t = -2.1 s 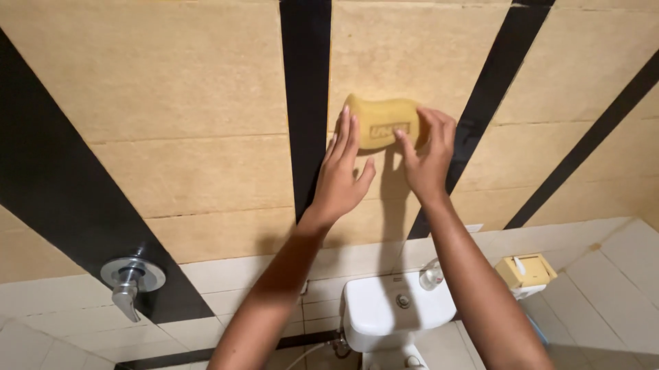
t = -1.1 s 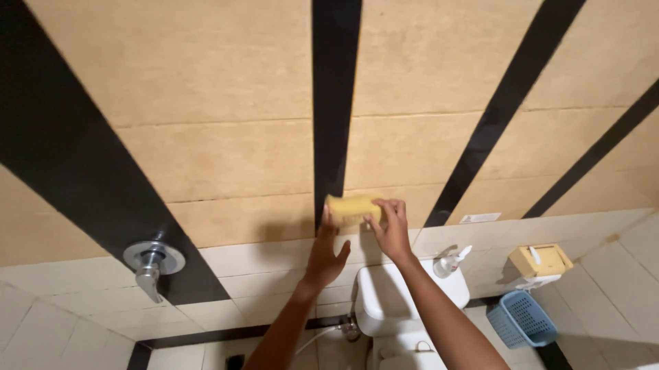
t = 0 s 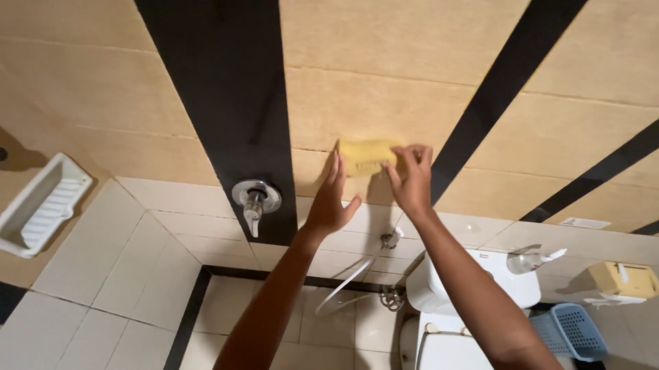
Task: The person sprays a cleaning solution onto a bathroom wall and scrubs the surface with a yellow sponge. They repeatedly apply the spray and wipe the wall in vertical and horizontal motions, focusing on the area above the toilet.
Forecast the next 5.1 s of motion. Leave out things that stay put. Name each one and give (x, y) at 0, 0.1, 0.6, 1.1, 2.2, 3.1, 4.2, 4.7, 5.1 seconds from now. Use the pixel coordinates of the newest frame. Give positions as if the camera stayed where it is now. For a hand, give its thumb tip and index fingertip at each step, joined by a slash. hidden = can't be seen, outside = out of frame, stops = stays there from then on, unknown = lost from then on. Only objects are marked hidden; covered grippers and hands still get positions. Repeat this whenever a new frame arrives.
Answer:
yellow sponge: (368, 157) (360, 137) (320, 138) (308, 195) (324, 221) (428, 221) (488, 234) (458, 271) (432, 273)
left hand: (361, 197)/(341, 154) (352, 175)/(327, 131) (313, 168)/(290, 131) (303, 219)/(288, 194) (315, 241)/(306, 216) (415, 244)/(408, 218) (469, 264)/(467, 230) (438, 282)/(426, 251) (412, 290)/(402, 257)
right hand: (386, 165)/(394, 151) (378, 146)/(388, 131) (341, 151)/(347, 136) (321, 204)/(325, 192) (336, 229)/(340, 217) (441, 230)/(449, 216) (500, 242)/(512, 230) (472, 284)/(484, 272) (447, 285)/(462, 272)

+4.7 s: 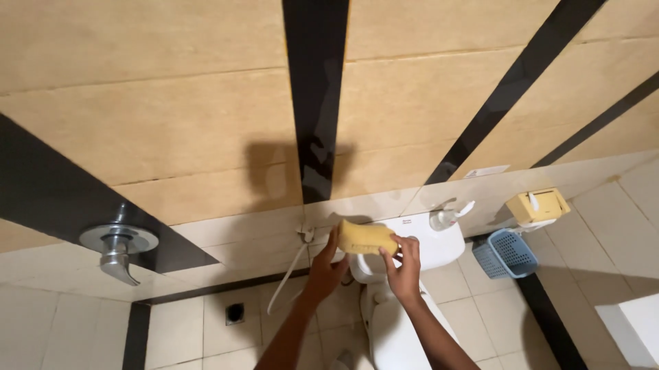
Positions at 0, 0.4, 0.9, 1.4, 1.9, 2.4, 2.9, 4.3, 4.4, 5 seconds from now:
yellow sponge: (367, 238) (338, 251) (280, 271) (250, 278) (261, 261) (304, 221) (313, 211) (199, 227) (179, 225) (54, 177)
left hand: (349, 256)/(334, 226) (321, 274)/(305, 243) (262, 299)/(245, 263) (233, 308)/(215, 271) (246, 290)/(227, 253) (301, 249)/(272, 217) (317, 236)/(285, 212) (197, 253)/(168, 228) (176, 253)/(142, 227) (49, 188)/outside
right hand: (381, 248)/(390, 234) (354, 259)/(366, 242) (296, 282)/(312, 259) (258, 291)/(280, 263) (273, 271)/(287, 246) (317, 224)/(326, 208) (323, 216)/(332, 199) (213, 232)/(221, 215) (195, 229)/(204, 211) (84, 141)/(87, 132)

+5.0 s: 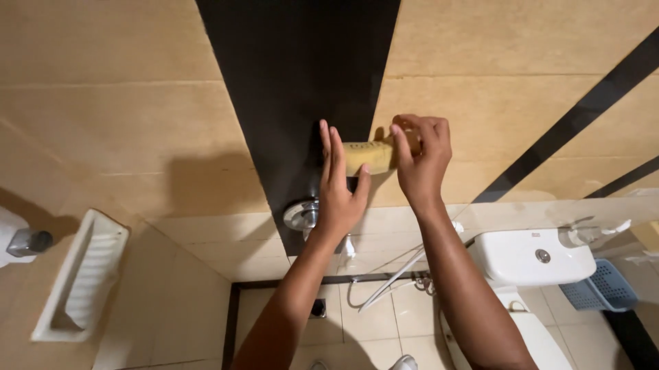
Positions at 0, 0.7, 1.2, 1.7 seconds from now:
yellow sponge: (371, 156) (360, 173) (352, 122) outside
left hand: (366, 165)/(331, 127) (352, 197)/(326, 166) (347, 150)/(308, 111) outside
right hand: (396, 128)/(402, 120) (372, 184)/(386, 166) (368, 137)/(384, 104) outside

